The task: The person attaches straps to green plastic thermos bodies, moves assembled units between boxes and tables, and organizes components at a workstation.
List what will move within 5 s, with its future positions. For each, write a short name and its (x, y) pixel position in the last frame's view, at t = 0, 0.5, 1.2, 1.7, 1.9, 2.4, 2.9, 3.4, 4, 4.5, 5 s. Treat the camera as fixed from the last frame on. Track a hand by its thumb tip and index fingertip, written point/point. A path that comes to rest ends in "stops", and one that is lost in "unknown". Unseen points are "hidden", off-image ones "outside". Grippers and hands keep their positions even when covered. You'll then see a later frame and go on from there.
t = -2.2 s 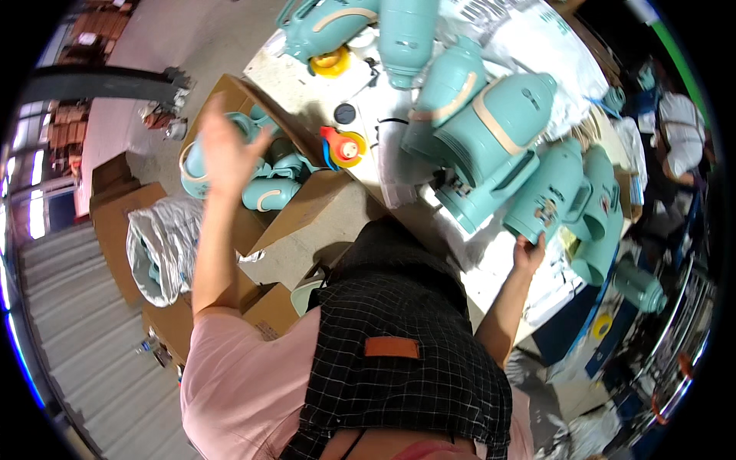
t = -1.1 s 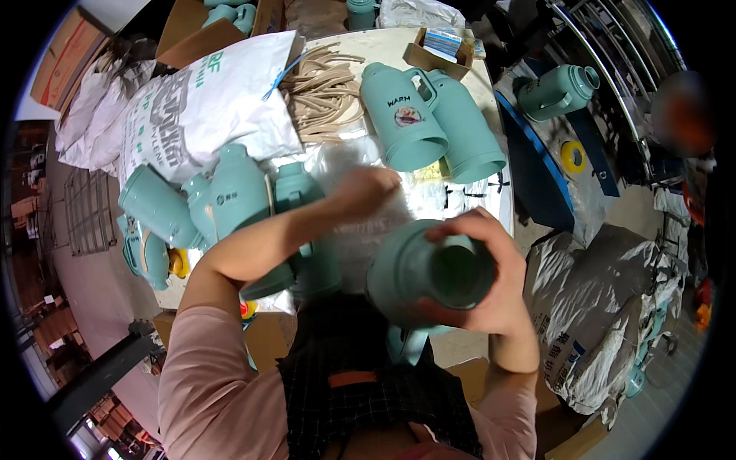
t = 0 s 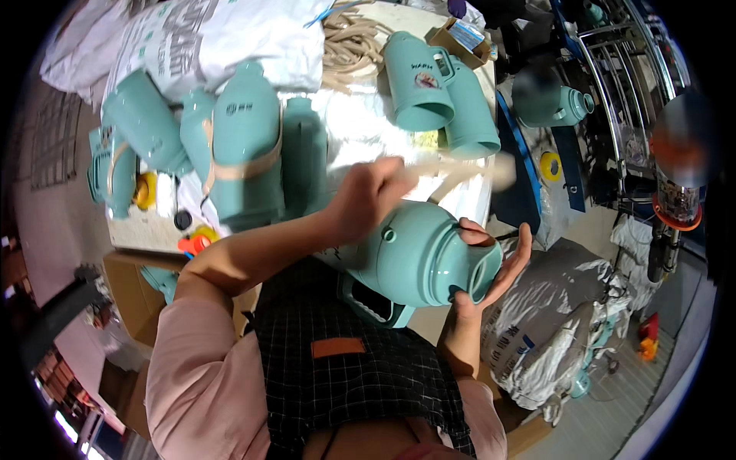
green thermos body: (408, 255) (381, 319) (325, 281) (332, 285) (324, 286) (138, 343) (143, 335) hidden hidden hidden hidden
green thermos with beige strap: (246, 144) (246, 144) (246, 144) (246, 144) (246, 144) (246, 144) (301, 125) (152, 261) hidden hidden hidden
green thermos with beige strap: (200, 136) (200, 136) (200, 136) (200, 136) (200, 136) (200, 136) (200, 136) (200, 136) (212, 150) (151, 309) hidden
green thermos with beige strap: (302, 155) (302, 155) (302, 155) (302, 155) (302, 155) (302, 155) (302, 155) (302, 155) (303, 167) (197, 225) hidden
beige plastic strap: (466, 171) (484, 268) (321, 145) (342, 131) (306, 222) (156, 291) (145, 345) hidden hidden hidden hidden
left hand: (412, 186)/(400, 190) (401, 240)/(386, 264) (334, 336)/(313, 289) (352, 357)/(331, 345) (340, 364)/(314, 355) (124, 394)/(71, 356) (217, 282)/(190, 261) (268, 294)/(253, 278) (226, 191)/(233, 185) (186, 352)/(185, 340) (143, 215)/(128, 216)
right hand: (452, 289)/(520, 224) (380, 375)/(468, 322) (372, 215)/(358, 203) (401, 219)/(384, 212) (385, 279)/(383, 251) (287, 221)/(300, 173) (346, 188)/(327, 182) (205, 276)/(199, 270) (332, 209)/(328, 218) (265, 245)/(254, 244) (255, 228)/(252, 224)

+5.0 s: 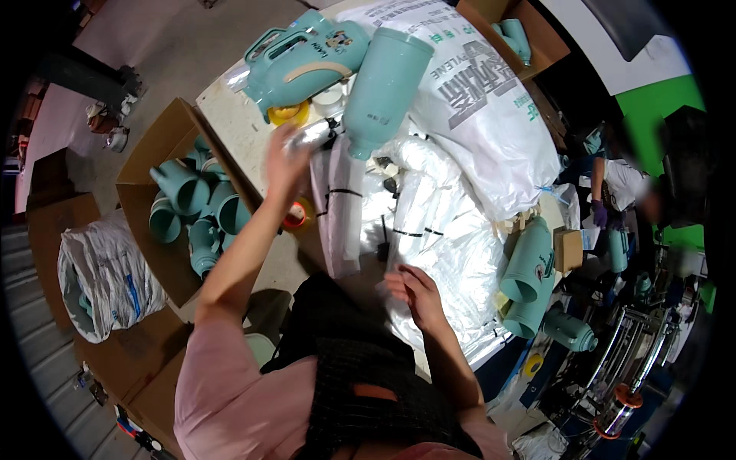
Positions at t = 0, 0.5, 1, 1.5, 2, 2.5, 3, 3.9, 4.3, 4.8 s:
green thermos body: (385, 90) (409, 101) (503, 339) (492, 316) (500, 319) (483, 371) (482, 395) (471, 357) (469, 346) (199, 213)
beige plastic strap: hidden hidden hidden (503, 205) (557, 256) (566, 322) (543, 401) (538, 269) (555, 285) hidden
left hand: (304, 148)/(289, 128) (419, 134)/(420, 126) (415, 261)/(415, 265) (488, 224)/(491, 220) (520, 259)/(525, 261) (529, 320)/(517, 327) (520, 383)/(520, 376) (457, 397)/(528, 363) (457, 391)/(515, 362) (260, 229)/(257, 187)
right hand: (404, 276)/(396, 267) (444, 270)/(427, 261) (553, 377)/(557, 358) (494, 333)/(517, 329) (501, 329)/(534, 325) (501, 408)/(547, 382) (475, 433)/(531, 403) (525, 311)/(519, 300) (494, 286)/(510, 272) (451, 306)/(454, 306)

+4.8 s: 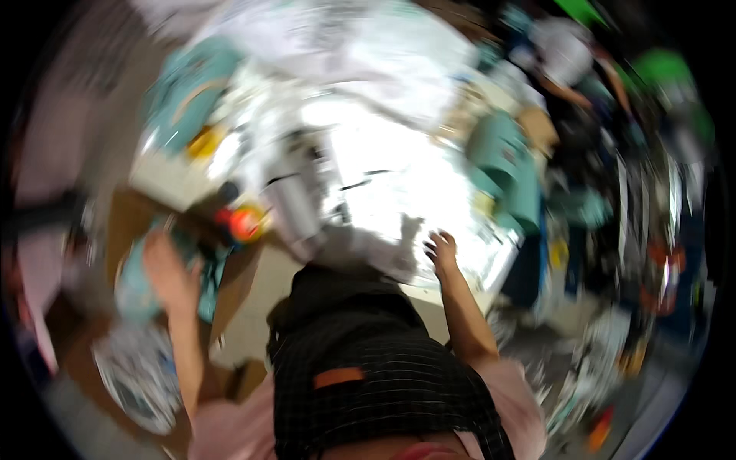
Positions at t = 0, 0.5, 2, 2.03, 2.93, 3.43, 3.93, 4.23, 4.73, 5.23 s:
green thermos body with WARM print: (495, 153) (497, 149) (493, 247) (492, 247) (473, 317) (424, 302) (461, 319) (438, 310) (163, 278) hidden
beige plastic strap: hidden hidden (501, 234) (497, 238) (534, 220) (490, 177) (472, 171) (475, 176) hidden hidden
left hand: (196, 261)/(169, 230) (400, 227)/(397, 194) (492, 225)/(497, 210) (496, 222)/(502, 206) (501, 218)/(492, 239) (415, 193)/(405, 228) (428, 369)/(472, 333) (425, 366)/(452, 343) (224, 270)/(198, 237) (378, 269)/(376, 231)
right hand: (432, 234)/(437, 232) (498, 163)/(497, 163) (482, 249)/(510, 215) (480, 255)/(506, 219) (472, 359)/(547, 315) (496, 314)/(533, 275) (484, 235)/(469, 215) (462, 236)/(474, 209) (426, 263)/(434, 256) (521, 206)/(516, 200)

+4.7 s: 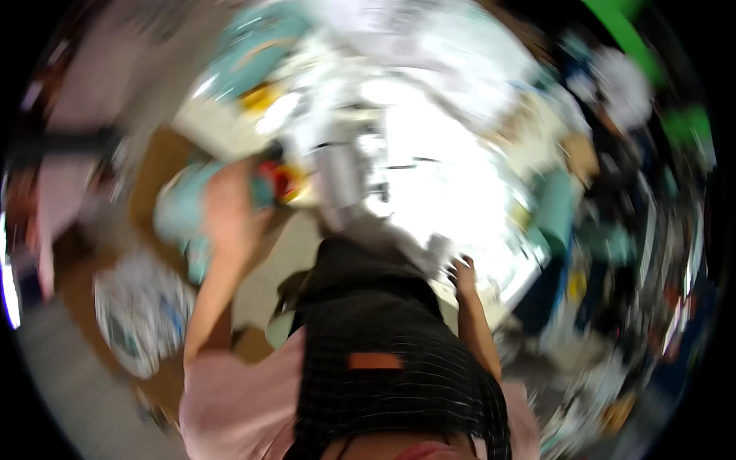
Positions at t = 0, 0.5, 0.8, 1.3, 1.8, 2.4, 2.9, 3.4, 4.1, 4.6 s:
green thermos body: (553, 210) (557, 200) (522, 186) (541, 229) (544, 205) (529, 268) (492, 306) (445, 290) (371, 265) (207, 234)
beige plastic strap: hidden hidden hidden hidden (520, 144) (589, 205) (581, 257) (496, 133) hidden hidden
left hand: (265, 211)/(250, 171) (412, 245)/(418, 209) (498, 198)/(485, 182) (492, 204)/(504, 191) (515, 146)/(510, 138) (538, 206)/(522, 223) (518, 236)/(507, 249) (425, 219)/(425, 166) (399, 288)/(403, 216) (321, 197)/(303, 160)
right hand: (453, 258)/(461, 254) (552, 224)/(548, 218) (507, 259)/(502, 250) (542, 252)/(550, 248) (505, 217)/(550, 208) (541, 302)/(576, 271) (480, 348)/(553, 308) (496, 231)/(494, 206) (469, 227)/(479, 221) (467, 237)/(477, 230)

